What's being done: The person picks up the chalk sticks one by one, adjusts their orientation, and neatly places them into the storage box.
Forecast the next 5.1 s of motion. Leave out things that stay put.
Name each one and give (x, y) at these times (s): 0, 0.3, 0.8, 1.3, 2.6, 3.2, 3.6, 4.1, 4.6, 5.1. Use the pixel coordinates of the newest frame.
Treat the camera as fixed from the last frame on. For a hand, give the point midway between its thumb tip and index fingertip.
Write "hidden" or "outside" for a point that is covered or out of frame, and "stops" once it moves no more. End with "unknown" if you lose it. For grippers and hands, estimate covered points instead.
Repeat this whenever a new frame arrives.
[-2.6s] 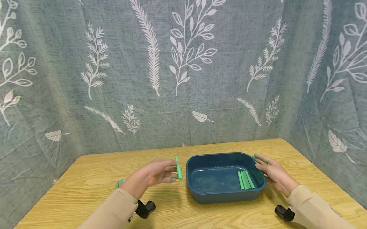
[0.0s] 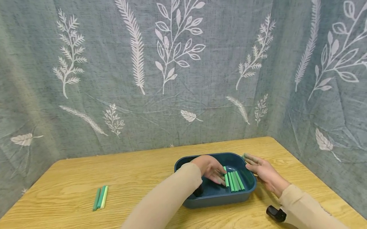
left hand: (217, 172) (221, 176) (220, 177) (215, 173) (177, 158) (158, 162) (144, 165) (121, 168) (104, 173) (87, 177)

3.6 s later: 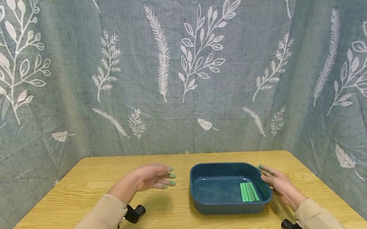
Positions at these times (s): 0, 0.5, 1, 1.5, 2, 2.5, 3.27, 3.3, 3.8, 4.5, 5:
dark green chalk stick: (119, 194) (119, 194) (119, 194) (119, 194) (119, 194) (119, 194) (116, 192) (116, 192) (115, 193) (113, 192) (112, 187)
left hand: (164, 166) (143, 166) (128, 170) (112, 173) (111, 180) (111, 186) (111, 189) (110, 188) (111, 189) (110, 188) (108, 184)

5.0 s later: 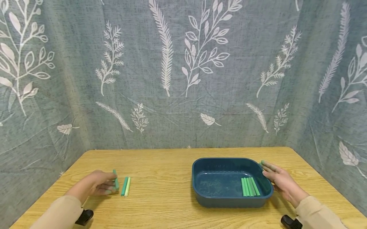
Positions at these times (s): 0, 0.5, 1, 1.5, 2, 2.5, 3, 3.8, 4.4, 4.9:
dark green chalk stick: (116, 180) (126, 178) (137, 176) (145, 175) (152, 174) (161, 173) (173, 171) (196, 162) (214, 158) (229, 164)
left hand: (112, 177) (121, 174) (132, 173) (140, 173) (148, 172) (157, 170) (168, 168) (190, 160) (206, 156) (221, 161)

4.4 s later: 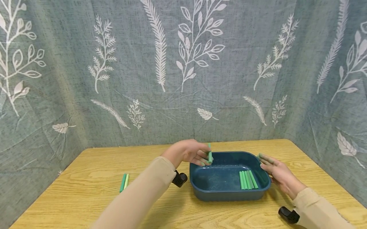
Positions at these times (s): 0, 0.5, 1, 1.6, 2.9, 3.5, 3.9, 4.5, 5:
dark green chalk stick: (210, 153) (225, 159) (235, 168) (239, 180) stops
left hand: (203, 151) (218, 156) (227, 165) (230, 174) (191, 153) (171, 156) (156, 157) (130, 165) (115, 167)

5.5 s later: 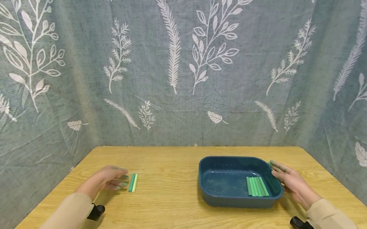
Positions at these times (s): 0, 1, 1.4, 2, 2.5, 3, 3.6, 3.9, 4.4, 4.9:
teal green chalk stick: (132, 183) (132, 183) (130, 183) (127, 181) (137, 177) (154, 176) (177, 173) (189, 170) (202, 164) (217, 157)
left hand: (119, 170) (126, 181) (126, 182) (125, 179) (135, 176) (150, 174) (172, 170) (183, 167) (197, 163) (210, 156)

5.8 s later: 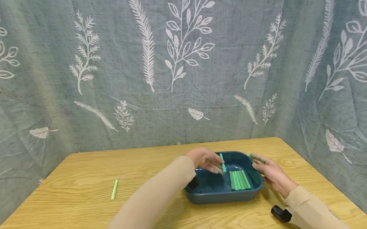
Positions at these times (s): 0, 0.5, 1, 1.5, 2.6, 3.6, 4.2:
teal green chalk stick: (222, 163) (227, 177) (230, 181) stops
left hand: (215, 162) (220, 175) (221, 176) (215, 161) (163, 155) (127, 161) (113, 167)

